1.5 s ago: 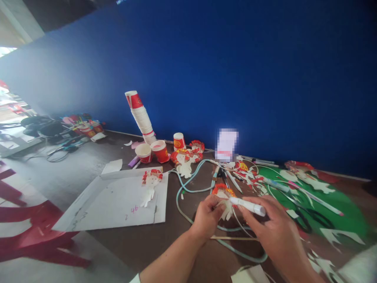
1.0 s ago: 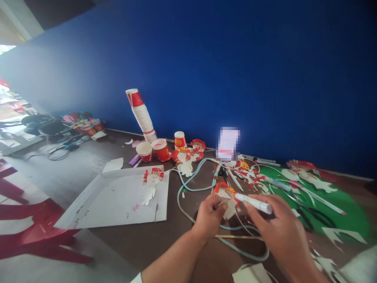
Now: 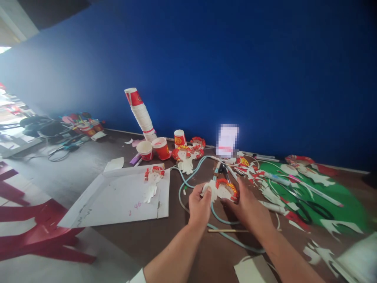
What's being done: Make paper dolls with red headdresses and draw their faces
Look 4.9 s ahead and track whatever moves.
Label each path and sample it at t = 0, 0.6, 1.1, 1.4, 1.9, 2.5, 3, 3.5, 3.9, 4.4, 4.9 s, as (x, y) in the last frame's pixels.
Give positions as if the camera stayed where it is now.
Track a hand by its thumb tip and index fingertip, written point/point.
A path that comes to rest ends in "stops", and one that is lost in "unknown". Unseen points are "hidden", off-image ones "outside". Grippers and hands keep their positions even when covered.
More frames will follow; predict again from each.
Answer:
white paper doll with red headdress: (221, 190) (231, 191) (232, 195) (231, 195) (231, 194) (228, 194) (225, 194) (222, 190) (222, 189) (224, 189) (225, 189)
left hand: (211, 186)/(211, 185) (222, 197)/(224, 197) (231, 200)/(229, 199) (233, 201)/(226, 198) (233, 199)/(226, 196) (231, 194)/(225, 195) (228, 192)/(224, 195) (223, 189)/(221, 188) (222, 188)/(221, 189) (225, 190)/(224, 190) (224, 189)/(224, 190)
right hand: (227, 196)/(238, 178) (237, 183)/(240, 180) (235, 184)/(239, 185) (237, 183)/(243, 186) (236, 184)/(242, 186) (233, 187)/(240, 186) (229, 188)/(241, 182) (224, 192)/(236, 182) (225, 191)/(223, 188) (228, 190)/(226, 189) (227, 190)/(226, 191)

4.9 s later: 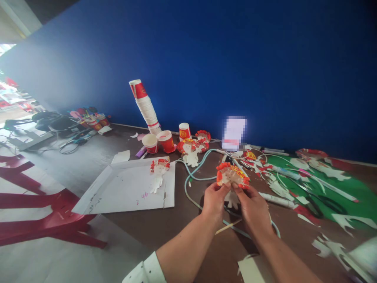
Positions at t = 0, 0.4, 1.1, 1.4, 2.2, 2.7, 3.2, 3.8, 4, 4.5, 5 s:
white paper doll with red headdress: (232, 181) (233, 180) (233, 183) (235, 186) (236, 190) (234, 195) (234, 195) (235, 188) (236, 189) (236, 190) (231, 183)
left hand: (231, 181)/(230, 183) (232, 182)/(230, 183) (231, 182)/(229, 185) (236, 186)/(234, 187) (238, 189)/(233, 192) (241, 192)/(233, 196) (241, 192)/(234, 196) (236, 187)/(233, 188) (238, 188)/(233, 191) (238, 189)/(233, 192) (230, 182)/(227, 183)
right hand: (234, 182)/(232, 184) (234, 182)/(230, 182) (236, 181)/(246, 163) (240, 181)/(241, 164) (242, 180)/(241, 164) (242, 182)/(230, 173) (240, 183)/(230, 171) (240, 183)/(248, 163) (244, 180)/(243, 168) (247, 179)/(244, 167) (250, 178)/(254, 165)

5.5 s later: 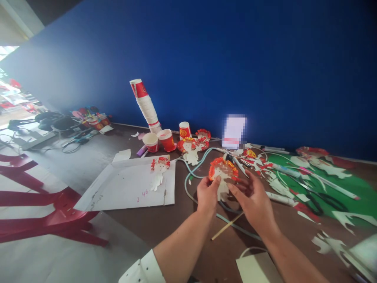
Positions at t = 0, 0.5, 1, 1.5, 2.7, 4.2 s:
left hand: (220, 176)/(218, 176) (224, 177)/(221, 179) (222, 176)/(221, 179) (221, 176)/(219, 179) (224, 177)/(222, 178) (230, 181)/(229, 183)
right hand: (232, 183)/(243, 170) (237, 181)/(246, 170) (237, 181)/(242, 171) (233, 181)/(236, 176) (238, 178)/(241, 175) (229, 181)/(228, 185)

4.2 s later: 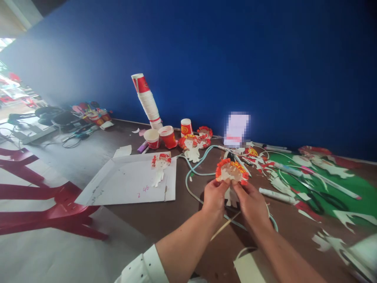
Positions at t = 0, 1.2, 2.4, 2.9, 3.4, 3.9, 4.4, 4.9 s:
white paper doll with red headdress: (231, 177) (236, 183) (228, 177) (234, 177) (233, 179) (233, 179) (235, 179) (232, 174)
left hand: (232, 178)/(230, 180) (238, 182)/(234, 185) (229, 175)/(226, 179) (235, 181)/(230, 177) (229, 176)/(228, 178) (231, 176)/(228, 180) (233, 177)/(231, 181) (230, 176)/(228, 177)
right hand: (231, 179)/(229, 182) (245, 171)/(242, 162) (229, 179)/(228, 176) (234, 177)/(232, 178) (233, 177)/(229, 180) (231, 179)/(228, 179) (234, 177)/(228, 175) (230, 177)/(228, 178)

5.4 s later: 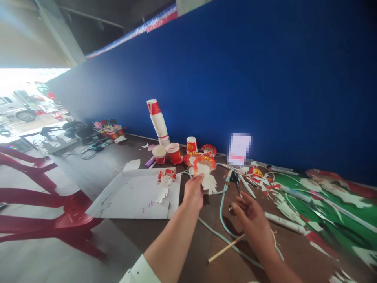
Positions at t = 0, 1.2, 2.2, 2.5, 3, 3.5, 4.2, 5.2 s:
white paper doll with red headdress: (204, 171) (200, 161) (236, 195) (221, 189) (247, 202) (238, 202) (238, 202) (237, 198)
thin black pen: (238, 187) (238, 187) (238, 187) (238, 188) (274, 188) (275, 199) (247, 209) (277, 238)
left hand: (206, 172)/(203, 174) (199, 159)/(196, 163) (234, 190)/(231, 196) (221, 186)/(215, 193) (242, 199)/(242, 202) (226, 206)/(225, 205) (254, 201)/(247, 210) (237, 218)/(239, 208)
right hand: (234, 202)/(240, 194) (233, 206)/(233, 200) (267, 211)/(263, 211) (240, 194)/(242, 193) (273, 198)/(273, 193) (275, 206)/(277, 190) (254, 218)/(248, 210) (257, 213)/(257, 210)

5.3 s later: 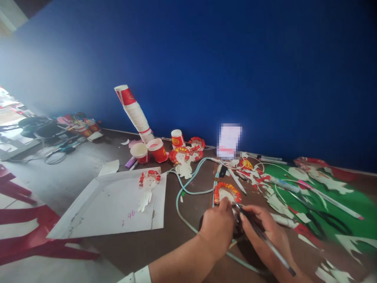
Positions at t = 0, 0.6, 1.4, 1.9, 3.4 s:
thin black pen: (266, 240) (250, 221) (247, 214) stops
right hand: (244, 215)/(244, 210) (235, 211)/(231, 201) stops

